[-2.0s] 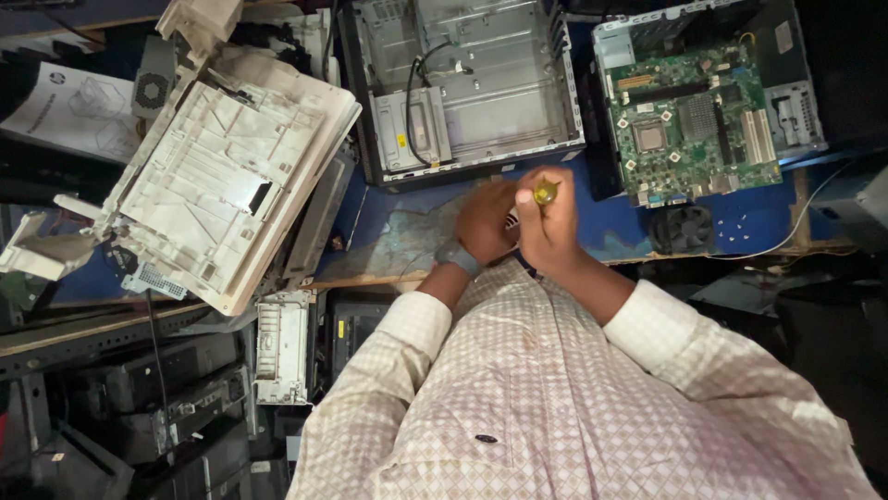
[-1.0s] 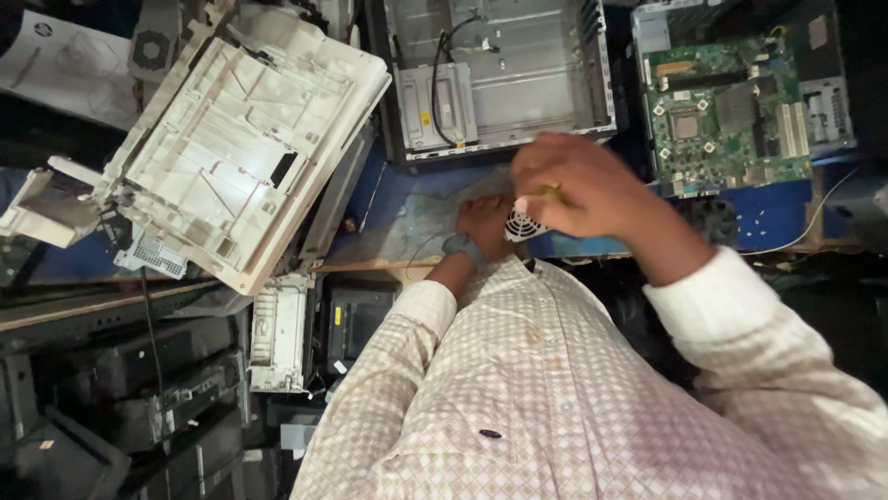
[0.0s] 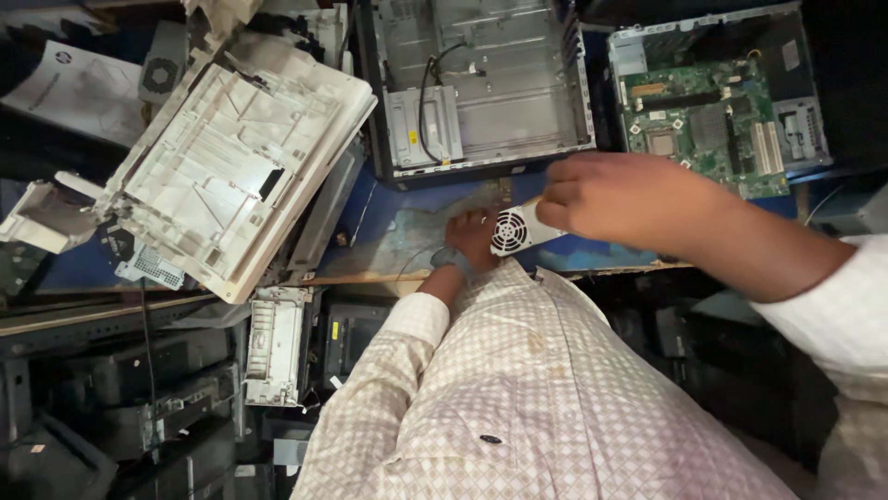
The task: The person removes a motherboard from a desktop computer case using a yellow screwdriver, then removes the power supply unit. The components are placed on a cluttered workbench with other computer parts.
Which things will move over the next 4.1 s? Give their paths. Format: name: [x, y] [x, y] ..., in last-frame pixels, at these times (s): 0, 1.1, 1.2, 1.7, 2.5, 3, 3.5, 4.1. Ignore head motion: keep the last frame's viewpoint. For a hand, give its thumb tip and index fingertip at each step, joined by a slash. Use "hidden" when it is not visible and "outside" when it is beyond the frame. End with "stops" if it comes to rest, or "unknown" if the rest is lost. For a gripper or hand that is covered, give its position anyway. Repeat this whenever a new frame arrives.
yellow screwdriver: [536, 201] [536, 184] [533, 207] [533, 208] [530, 210] [530, 212] [531, 202] [492, 214]
silver power supply unit: [527, 226] [583, 238] [583, 238] [583, 238] [583, 238] [583, 238] [583, 238] [528, 219]
left hand: [501, 257]/[497, 209] [536, 201]/[530, 190] [539, 202]/[536, 193] [536, 204]/[532, 190] [534, 202]/[532, 192] [537, 203]/[533, 192] [532, 207]/[530, 199] [527, 209]/[521, 200]
right hand: [573, 223]/[548, 216] [539, 196]/[576, 182] [555, 200]/[558, 181] [570, 225]/[558, 197] [572, 217]/[567, 194] [575, 209]/[548, 188] [567, 210]/[535, 171] [543, 221]/[539, 199]

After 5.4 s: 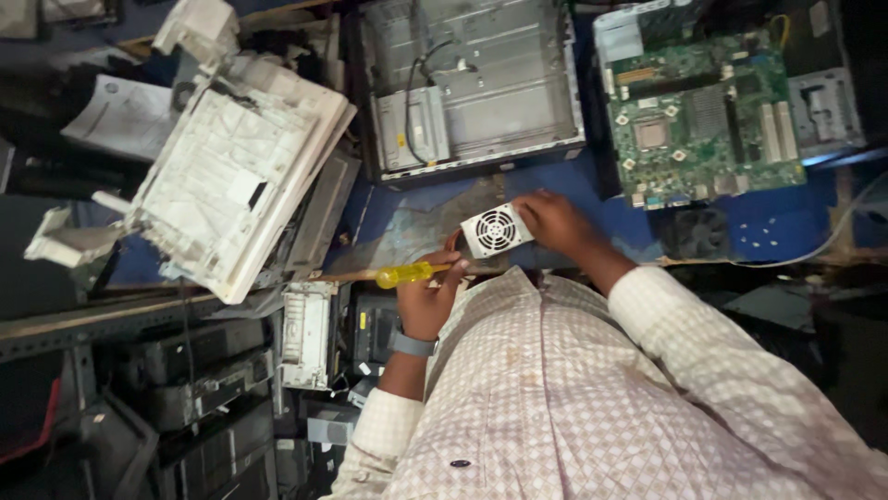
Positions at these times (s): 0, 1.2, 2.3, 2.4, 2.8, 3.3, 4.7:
yellow screwdriver: [419, 272] [439, 249] [454, 192] [453, 193] [456, 192] [457, 193] [482, 204]
left hand: [462, 265]/[453, 257] [494, 247]/[487, 239] [468, 211]/[467, 195] [467, 212]/[466, 195] [470, 213]/[470, 200] [467, 215]/[470, 200] [490, 258]/[472, 224]
right hand: [518, 211]/[516, 206] [795, 209]/[809, 204] [449, 211]/[435, 184] [449, 214]/[433, 187] [450, 211]/[433, 186] [450, 212]/[435, 186] [462, 196]/[470, 200]

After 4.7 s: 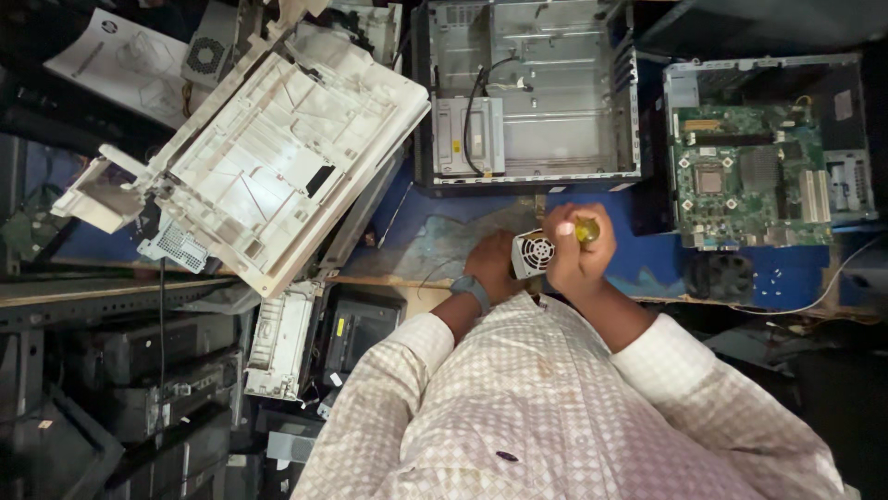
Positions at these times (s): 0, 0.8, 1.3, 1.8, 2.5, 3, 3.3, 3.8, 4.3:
yellow screwdriver: [583, 231] [588, 231] [557, 235] [569, 241] [578, 219] [556, 221] [548, 252] [539, 228] hidden
silver power supply unit: [538, 251] [552, 249] [547, 252] [536, 253] [545, 250] [543, 248] [527, 261] [552, 272] [552, 272]
left hand: [533, 279]/[518, 243] [528, 282]/[514, 232] [526, 282]/[513, 230] [524, 283]/[512, 230] [522, 283]/[512, 230] [525, 281]/[512, 226] [520, 276]/[514, 224] [531, 236]/[537, 227] [540, 248]/[542, 238]
right hand: [563, 219]/[567, 224] [591, 221]/[592, 218] [560, 231]/[585, 255] [589, 256]/[578, 252] [620, 194]/[577, 216] [592, 193]/[563, 211] [559, 252]/[574, 255] [560, 205]/[541, 223] [547, 226]/[582, 245]

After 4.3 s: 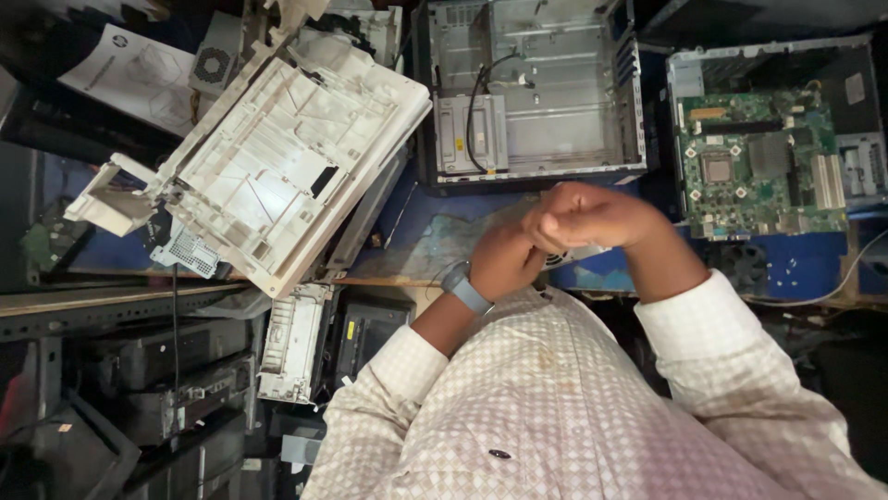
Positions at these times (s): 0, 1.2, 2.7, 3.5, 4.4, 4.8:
yellow screwdriver: hidden [548, 243] [511, 242] [506, 277] [534, 231] [525, 237]
silver power supply unit: [572, 254] [572, 254] [571, 245] [582, 237] stops
left hand: [544, 246]/[546, 236] [538, 244]/[537, 226] [532, 243]/[531, 235] [522, 279]/[524, 266] [529, 269]/[523, 251] [532, 274]/[516, 247]
right hand: [550, 220]/[585, 241] [521, 268]/[538, 236] [543, 256]/[541, 234] [564, 257]/[565, 251] [818, 265]/[829, 267] [762, 287]/[761, 284]

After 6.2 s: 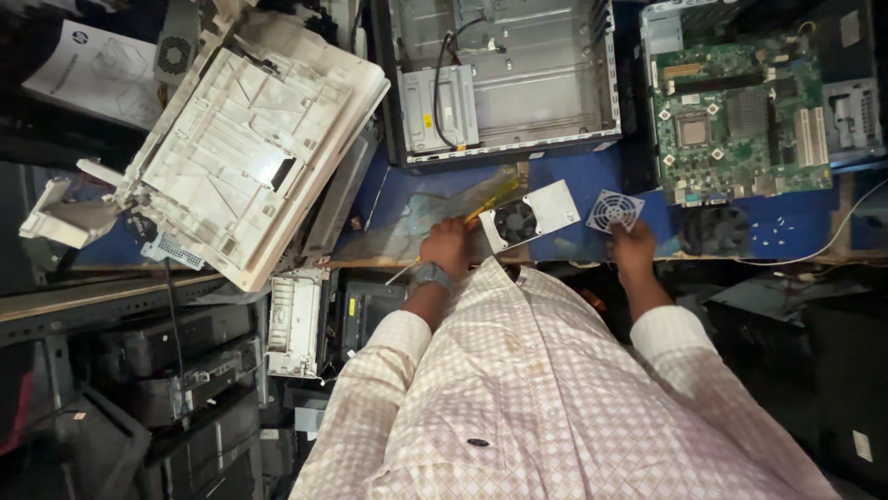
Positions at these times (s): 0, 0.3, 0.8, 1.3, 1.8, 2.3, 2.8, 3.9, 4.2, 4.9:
yellow screwdriver: [472, 217] [452, 218] [466, 218] [576, 194] [568, 207] [568, 208] [567, 211] [592, 227] [586, 223] [577, 229]
silver power supply unit: [530, 215] [511, 223] [514, 222] [514, 222] [514, 222] [514, 222] [514, 222] [503, 215] stops
silver fan grille: [615, 212] [612, 212] [585, 204] stops
left hand: [467, 235]/[462, 224] [450, 234]/[444, 220] [443, 251]/[445, 233] [554, 229]/[564, 207] [551, 227]/[555, 206] [552, 229]/[558, 209] [552, 228]/[556, 213] [488, 231]/[492, 198] stops
right hand: [613, 222]/[612, 221] [607, 220]/[625, 208] [584, 227]/[580, 219] [579, 211]/[579, 178] [576, 225]/[573, 197] [574, 227]/[573, 198] [579, 230]/[570, 202] [608, 241]/[582, 227] [591, 231]/[587, 237] [588, 241]/[572, 222]

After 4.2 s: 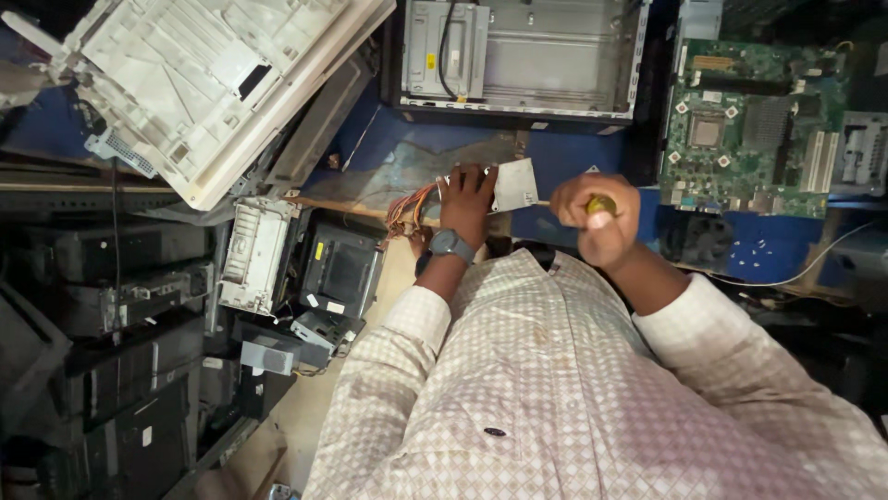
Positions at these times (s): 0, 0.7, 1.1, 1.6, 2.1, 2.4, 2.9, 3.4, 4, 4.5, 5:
yellow screwdriver: [591, 204] [581, 208] [582, 228] [581, 208] [534, 251] [533, 228] [533, 242] [549, 227] [560, 204] [568, 200] [579, 202]
right hand: [596, 212]/[587, 220] [591, 223]/[576, 201] [560, 251]/[587, 247] [608, 228]/[614, 193] [509, 278]/[535, 282] [557, 254]/[558, 223] [531, 281]/[543, 263] [626, 232]/[561, 235] [614, 230]/[572, 196] [593, 219]/[585, 186] [593, 226]/[580, 187]

